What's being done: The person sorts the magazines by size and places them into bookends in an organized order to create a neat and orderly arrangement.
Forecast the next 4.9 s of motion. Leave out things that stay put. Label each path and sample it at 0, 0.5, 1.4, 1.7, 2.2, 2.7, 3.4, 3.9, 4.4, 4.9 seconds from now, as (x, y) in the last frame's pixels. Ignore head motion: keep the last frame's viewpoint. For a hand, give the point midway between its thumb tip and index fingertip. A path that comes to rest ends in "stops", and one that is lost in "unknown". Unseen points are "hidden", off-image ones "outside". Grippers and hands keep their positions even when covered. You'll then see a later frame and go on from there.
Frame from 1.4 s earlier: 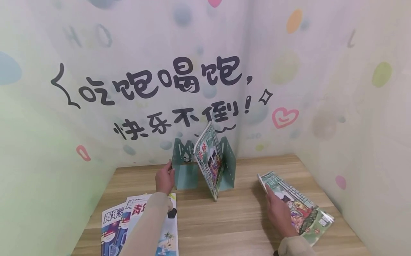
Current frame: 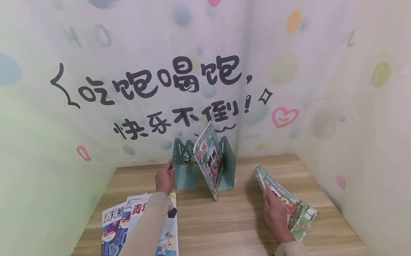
green illustrated magazine: (286, 201) (282, 199) (276, 193) (274, 192) (264, 187) (255, 186) (250, 187) (247, 191) (243, 194) (242, 192)
right hand: (264, 189) (265, 189) (269, 191) (268, 192) (266, 194) (262, 196) (261, 196) (260, 196) (256, 194) (254, 190)

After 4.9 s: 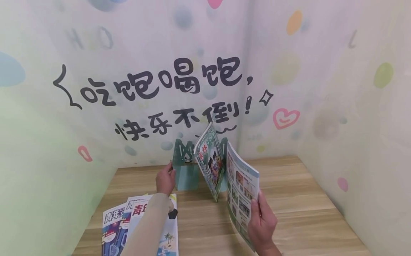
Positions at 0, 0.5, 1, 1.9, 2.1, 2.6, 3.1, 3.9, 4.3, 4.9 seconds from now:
green illustrated magazine: (242, 193) (240, 187) (238, 181) (236, 176) (234, 176) (230, 176) (234, 174) (233, 171) (232, 169) (227, 168)
right hand: (254, 192) (250, 184) (248, 177) (247, 171) (247, 171) (245, 174) (245, 172) (243, 170) (240, 169) (235, 171)

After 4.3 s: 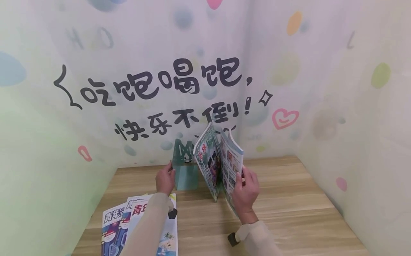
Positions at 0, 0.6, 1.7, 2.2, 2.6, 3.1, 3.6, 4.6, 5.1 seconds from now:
green illustrated magazine: (231, 169) (226, 168) (223, 164) (223, 162) (222, 161) (219, 159) (215, 159) (212, 158) (211, 157)
right hand: (239, 169) (234, 171) (228, 169) (229, 166) (227, 166) (223, 168) (219, 170) (213, 176) (210, 177)

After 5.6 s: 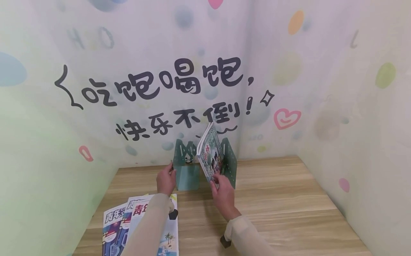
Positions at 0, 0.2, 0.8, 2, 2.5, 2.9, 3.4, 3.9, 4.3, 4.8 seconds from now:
right hand: (211, 178) (214, 176) (220, 168) (228, 161) (230, 159) stops

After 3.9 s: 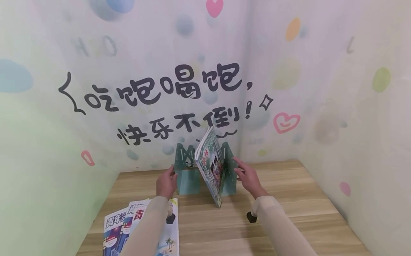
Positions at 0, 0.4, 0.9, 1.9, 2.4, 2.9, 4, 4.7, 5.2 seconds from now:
left hand: (175, 168) (177, 169) (177, 175) (171, 191) (165, 200) (161, 204) (147, 207) (145, 212) (147, 212)

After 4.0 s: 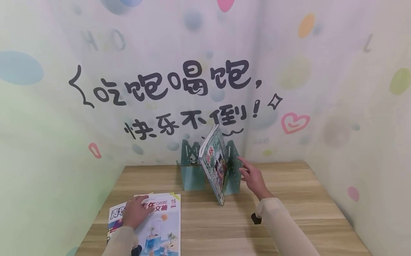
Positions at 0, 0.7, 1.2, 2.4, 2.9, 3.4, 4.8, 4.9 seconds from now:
white magazine with red title and beach cover: (157, 229) (157, 229) (156, 229) (158, 231) (165, 236) (171, 237) (184, 226) (184, 225)
left hand: (150, 202) (149, 206) (150, 206) (147, 206) (155, 207) (160, 207) (173, 197) (174, 196)

